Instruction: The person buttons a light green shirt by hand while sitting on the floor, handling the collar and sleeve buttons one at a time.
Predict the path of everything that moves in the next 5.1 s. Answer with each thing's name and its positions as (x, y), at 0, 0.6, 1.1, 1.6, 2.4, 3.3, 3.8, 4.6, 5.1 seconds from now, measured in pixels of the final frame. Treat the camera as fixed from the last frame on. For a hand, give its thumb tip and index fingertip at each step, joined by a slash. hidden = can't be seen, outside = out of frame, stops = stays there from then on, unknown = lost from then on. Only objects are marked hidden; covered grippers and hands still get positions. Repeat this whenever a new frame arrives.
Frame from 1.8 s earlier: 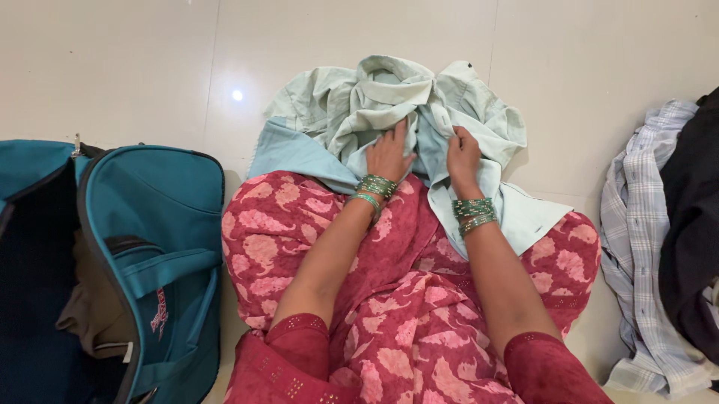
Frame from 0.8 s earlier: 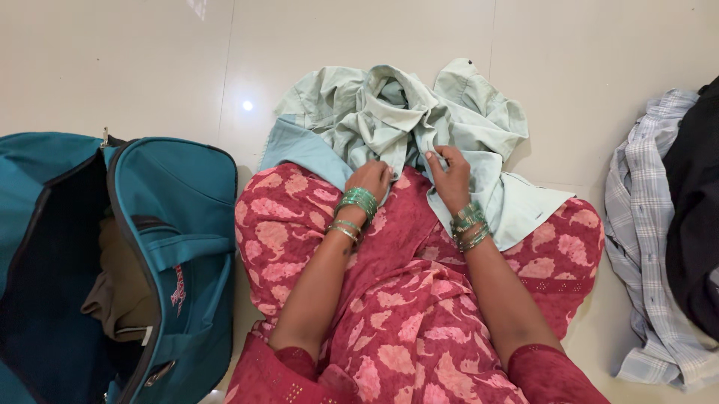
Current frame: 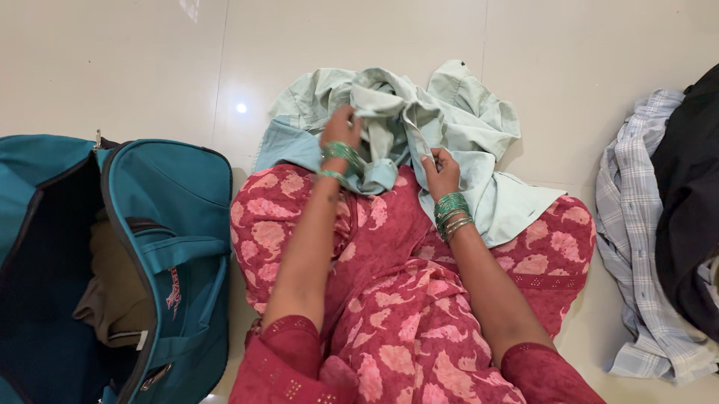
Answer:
left hand: (359, 118)/(353, 111) (392, 181)/(382, 151) (382, 223)/(373, 199) (387, 201)/(393, 179) (393, 193)/(390, 187) (377, 135)/(373, 93) (369, 104)/(363, 102) (350, 79)/(342, 82) (333, 71)/(335, 74)
right hand: (423, 156)/(424, 154) (421, 158)/(423, 155) (424, 156)/(426, 152) (422, 156)/(424, 152) (421, 156)/(422, 152) (424, 157)/(424, 151) (424, 151)/(429, 135) (426, 142)/(426, 130) (427, 151)/(414, 111)

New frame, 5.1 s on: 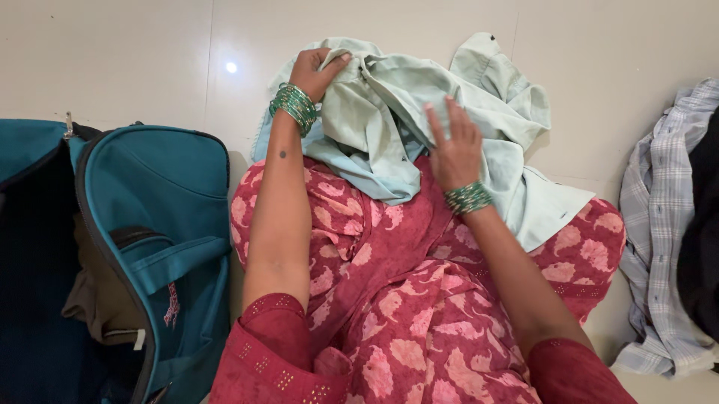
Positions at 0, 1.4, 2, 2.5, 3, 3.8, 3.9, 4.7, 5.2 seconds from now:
left hand: (348, 58)/(349, 61) (376, 115)/(364, 127) (379, 131)/(372, 137) (376, 134)/(369, 142) (376, 138)/(375, 140) (406, 164)/(398, 156) (409, 170)/(405, 160) (404, 163)/(399, 155) (403, 164)/(400, 161)
right hand: (443, 146)/(433, 104) (402, 131)/(396, 125) (413, 170)/(426, 144) (426, 152)/(423, 146) (415, 156)/(411, 153) (406, 162)/(406, 156) (410, 162)/(408, 156) (414, 158)/(414, 154) (427, 143)/(432, 144)

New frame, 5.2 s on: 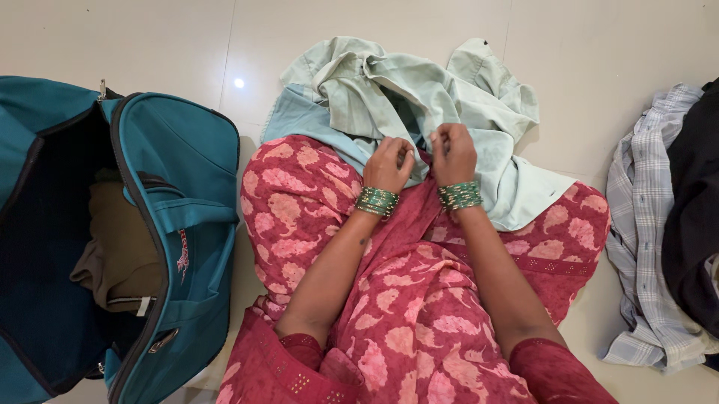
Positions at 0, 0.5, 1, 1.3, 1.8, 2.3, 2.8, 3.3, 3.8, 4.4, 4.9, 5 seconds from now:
light green shirt: (410, 112) (410, 113) (411, 113) (413, 113) (413, 113) (412, 114) (412, 114) (413, 114) (414, 114) (420, 107) (424, 97) (426, 96)
left hand: (411, 152)/(408, 149) (409, 150)/(407, 147) (409, 149)/(408, 147) (414, 148)/(409, 147) (407, 148)/(406, 144) (409, 150)/(396, 134) (410, 148)/(400, 131) (414, 147)/(400, 132) (414, 145)/(403, 124) (411, 146)/(406, 143) (357, 109)/(348, 96) (350, 102)/(340, 89)
right hand: (436, 133)/(440, 134) (417, 151)/(421, 147) (422, 149)/(419, 146) (416, 154)/(419, 149) (415, 154)/(420, 152) (417, 152)/(419, 145) (423, 148)/(423, 143) (417, 147)/(415, 133) (421, 164)/(430, 158) (454, 106)/(450, 104) (489, 61)/(481, 61) (491, 58)/(483, 56)

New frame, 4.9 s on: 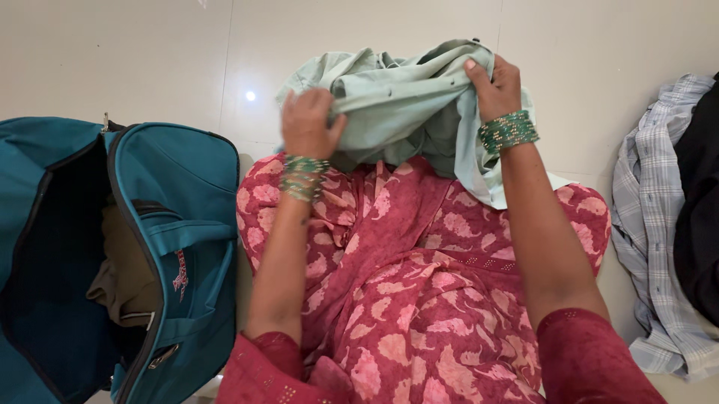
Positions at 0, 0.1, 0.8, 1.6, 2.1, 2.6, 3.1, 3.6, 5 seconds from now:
light green shirt: (407, 101) (407, 100) (413, 120) (409, 119) stops
left hand: (344, 117)/(334, 106) (334, 111)/(323, 99) (438, 189)/(432, 174) (428, 151)/(428, 143) (423, 167)/(424, 157) (429, 170)/(432, 160) (429, 171)/(430, 163) (429, 172)/(428, 164) (427, 172)/(424, 164)
right hand: (467, 62)/(461, 62) (469, 59)/(462, 57) (463, 82)/(454, 82) (436, 155)/(437, 139) (449, 163)/(451, 156) (439, 177)/(447, 162) (443, 171)/(450, 166) (439, 171)/(446, 167) (426, 172)/(433, 168)

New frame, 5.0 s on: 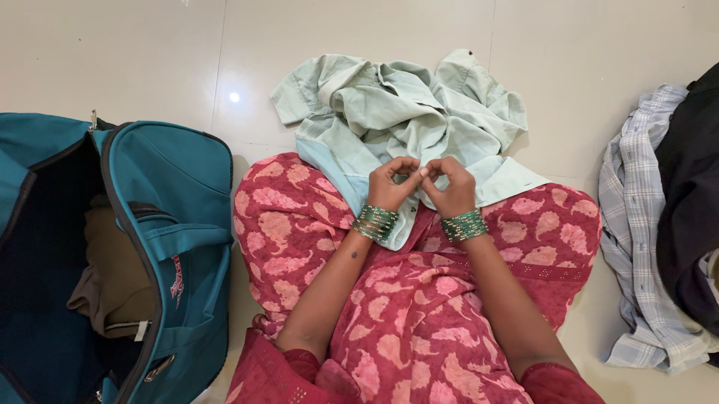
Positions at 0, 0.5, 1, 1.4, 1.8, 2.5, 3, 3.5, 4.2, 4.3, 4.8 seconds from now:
left hand: (423, 173)/(419, 165) (413, 165)/(410, 159) (415, 168)/(406, 158) (414, 170)/(403, 158) (411, 166)/(400, 154) (412, 168)/(402, 153) (412, 162)/(402, 144) (410, 164)/(392, 133) (417, 169)/(411, 149) (416, 170)/(412, 157) (411, 196)/(406, 168)
right hand: (423, 173)/(429, 169) (418, 174)/(423, 168) (422, 170)/(425, 166) (421, 172)/(423, 166) (419, 169)/(420, 162) (423, 167)/(423, 162) (421, 165)/(423, 157) (421, 163)/(422, 159) (431, 138)/(437, 133) (436, 126)/(442, 121) (431, 150)/(433, 134)

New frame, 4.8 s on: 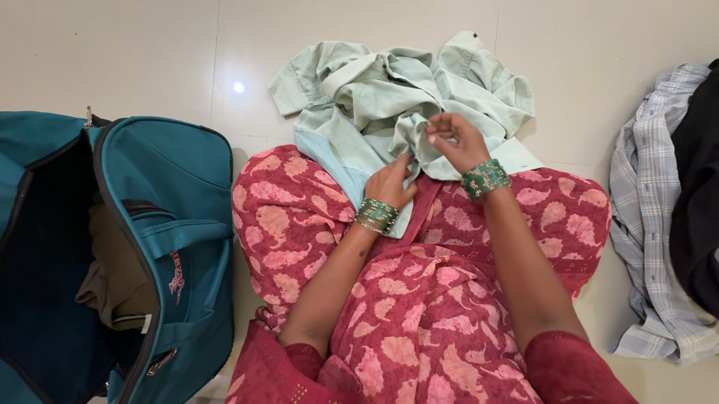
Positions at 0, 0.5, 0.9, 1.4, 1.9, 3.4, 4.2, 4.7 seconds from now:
left hand: (412, 186)/(408, 157) (408, 170)/(412, 154) (408, 188)/(420, 172) (427, 188)/(423, 177) (427, 189)/(423, 175) (424, 187)/(426, 178) (425, 185)/(425, 178) (424, 181)/(423, 179)
right hand: (432, 138)/(435, 121) (436, 159)/(439, 152) (441, 171)/(448, 163) (433, 179)/(434, 173) (435, 176)/(435, 170) (434, 184)/(441, 178) (430, 187)/(435, 183) (428, 188)/(435, 182)

